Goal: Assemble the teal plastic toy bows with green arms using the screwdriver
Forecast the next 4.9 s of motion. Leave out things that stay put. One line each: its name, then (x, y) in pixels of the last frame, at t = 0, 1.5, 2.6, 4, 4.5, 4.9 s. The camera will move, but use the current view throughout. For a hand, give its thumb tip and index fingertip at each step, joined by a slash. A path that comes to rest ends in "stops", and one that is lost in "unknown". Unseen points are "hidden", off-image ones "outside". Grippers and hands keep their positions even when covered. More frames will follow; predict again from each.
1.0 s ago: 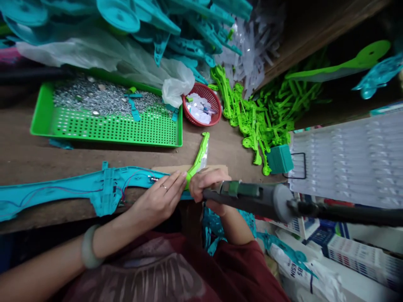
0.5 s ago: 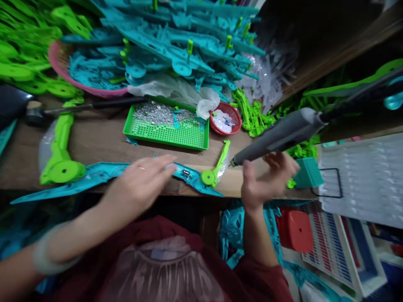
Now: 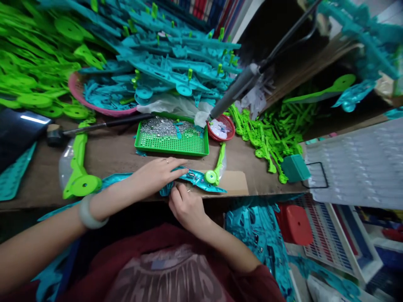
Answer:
teal bow base with wiring: (161, 180) (166, 177) (166, 174) (170, 173) stops
left hand: (172, 174)/(188, 170) (172, 179)/(174, 178) (165, 181)/(171, 176) (177, 176)/(180, 174) (179, 172)/(179, 173) (180, 170)/(181, 168)
right hand: (173, 193)/(174, 193) (178, 170)/(175, 171) (176, 168)/(176, 171) (190, 184)/(186, 176) (187, 179)/(183, 180) (185, 178)/(184, 180)

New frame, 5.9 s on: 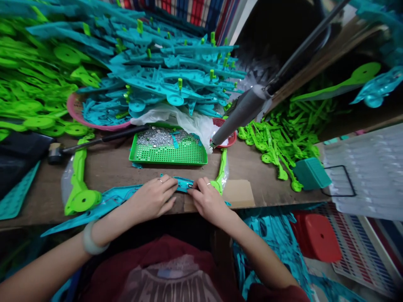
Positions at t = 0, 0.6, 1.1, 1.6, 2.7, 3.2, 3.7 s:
left hand: (176, 196)/(179, 190) (178, 194)/(178, 186) (177, 195)/(176, 187) (177, 190)/(174, 191) (178, 191)/(180, 191) stops
right hand: (193, 195)/(188, 194) (188, 176)/(183, 179) (199, 188)/(198, 192) (188, 197)/(185, 196) (201, 185)/(198, 187) (202, 192)/(199, 193) (203, 197)/(198, 192)

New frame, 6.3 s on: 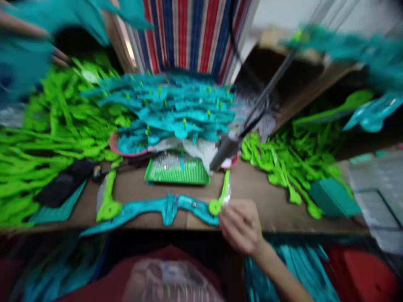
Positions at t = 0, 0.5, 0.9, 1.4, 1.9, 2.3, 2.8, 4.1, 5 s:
teal bow base with wiring: (169, 206) (169, 206) (169, 206) (169, 206) (169, 206) (169, 206) (169, 206) (182, 219) (162, 222)
teal bow cover half: hidden (98, 233) (174, 209) (166, 217) (161, 219) (167, 213) (175, 213) (182, 214) (157, 224)
right hand: (225, 231)/(217, 225) (120, 236)/(94, 218) (189, 211)/(169, 198) (182, 216)/(161, 205) (179, 216)/(166, 202) (181, 215)/(178, 201) (158, 234)/(155, 212) (153, 258)/(150, 245) (136, 257)/(127, 228)

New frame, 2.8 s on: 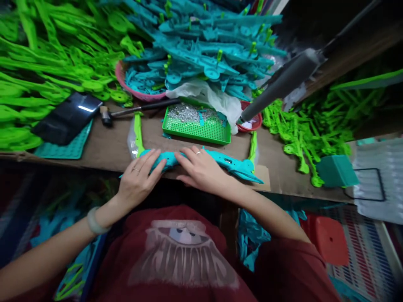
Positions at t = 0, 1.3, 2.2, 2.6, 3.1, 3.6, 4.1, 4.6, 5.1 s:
teal bow base with wiring: (196, 164) (202, 166) (195, 164) (192, 165) (192, 162) (190, 162) (193, 161) (189, 159) (189, 160)
teal bow cover half: (196, 159) (201, 162) (182, 164) (173, 166) (170, 163) (167, 163) (172, 162) (167, 161) (168, 161)
green bow arm with clear blade: (136, 137) (136, 137) (136, 137) (123, 159) (129, 156) (131, 157) stops
left hand: (161, 172)/(168, 159) (125, 179)/(128, 180) (143, 197)/(144, 189) (147, 204)/(152, 194) (150, 193)/(149, 188) (146, 193)/(149, 191) (148, 194)/(144, 193) (142, 192)/(150, 190) (145, 191)/(149, 191)
right hand: (181, 175)/(176, 155) (174, 195)/(169, 185) (159, 192)/(147, 167) (162, 196)/(146, 169) (166, 192)/(148, 164) (164, 195)/(147, 166) (168, 190)/(150, 164) (165, 191)/(147, 166) (165, 193)/(147, 169)

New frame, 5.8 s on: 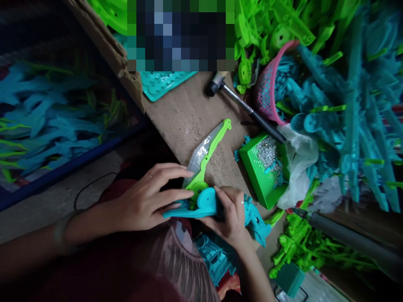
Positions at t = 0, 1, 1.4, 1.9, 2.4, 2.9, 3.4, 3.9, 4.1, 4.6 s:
teal bow cover half: (244, 212) (255, 233) (255, 227) (242, 221) (241, 218) (243, 217) (242, 215) (243, 214) stops
green bow arm with clear blade: (207, 158) (199, 159) (194, 163) (194, 164) (195, 163) (201, 161) (201, 164) (204, 161) stops
left hand: (179, 201)/(191, 196) (206, 240)/(206, 267) (165, 200)/(177, 196) (170, 216)/(174, 208) (176, 213)/(175, 208) (181, 215)/(179, 198) (183, 213)/(180, 204) (181, 218)/(184, 208) (182, 214)/(182, 210) (180, 226)/(186, 214)
right hand: (202, 213)/(217, 186) (207, 241)/(228, 215) (204, 231)/(225, 207) (194, 219)/(204, 194) (192, 229)/(204, 194) (195, 223)/(210, 192) (196, 223)/(211, 197) (198, 221)/(213, 190) (197, 222)/(212, 195) (198, 222)/(213, 191)

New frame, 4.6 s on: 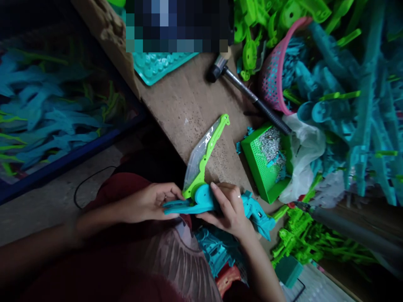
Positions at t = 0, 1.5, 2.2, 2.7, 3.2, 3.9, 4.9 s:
teal bow base with wiring: (246, 201) (244, 192) (243, 202) (249, 209) (254, 218) (257, 220) (253, 205)
teal bow cover half: (245, 205) (243, 198) (242, 206) (248, 212) (251, 216) (254, 218) (252, 207)
green bow arm with clear blade: (205, 155) (216, 158) (211, 168) (211, 168) (213, 164) (206, 161) (214, 153)
left hand: (179, 218)/(185, 206) (194, 196)/(197, 188) (193, 210)/(194, 206) (202, 219)/(201, 197) (203, 195)/(196, 195) (205, 213)/(199, 194) (203, 200)/(199, 205)
right hand: (198, 215)/(214, 183) (201, 218)/(214, 183) (200, 221)/(207, 195) (200, 217)/(205, 190) (196, 220)/(205, 190) (198, 216)/(211, 187) (205, 206)/(219, 180)

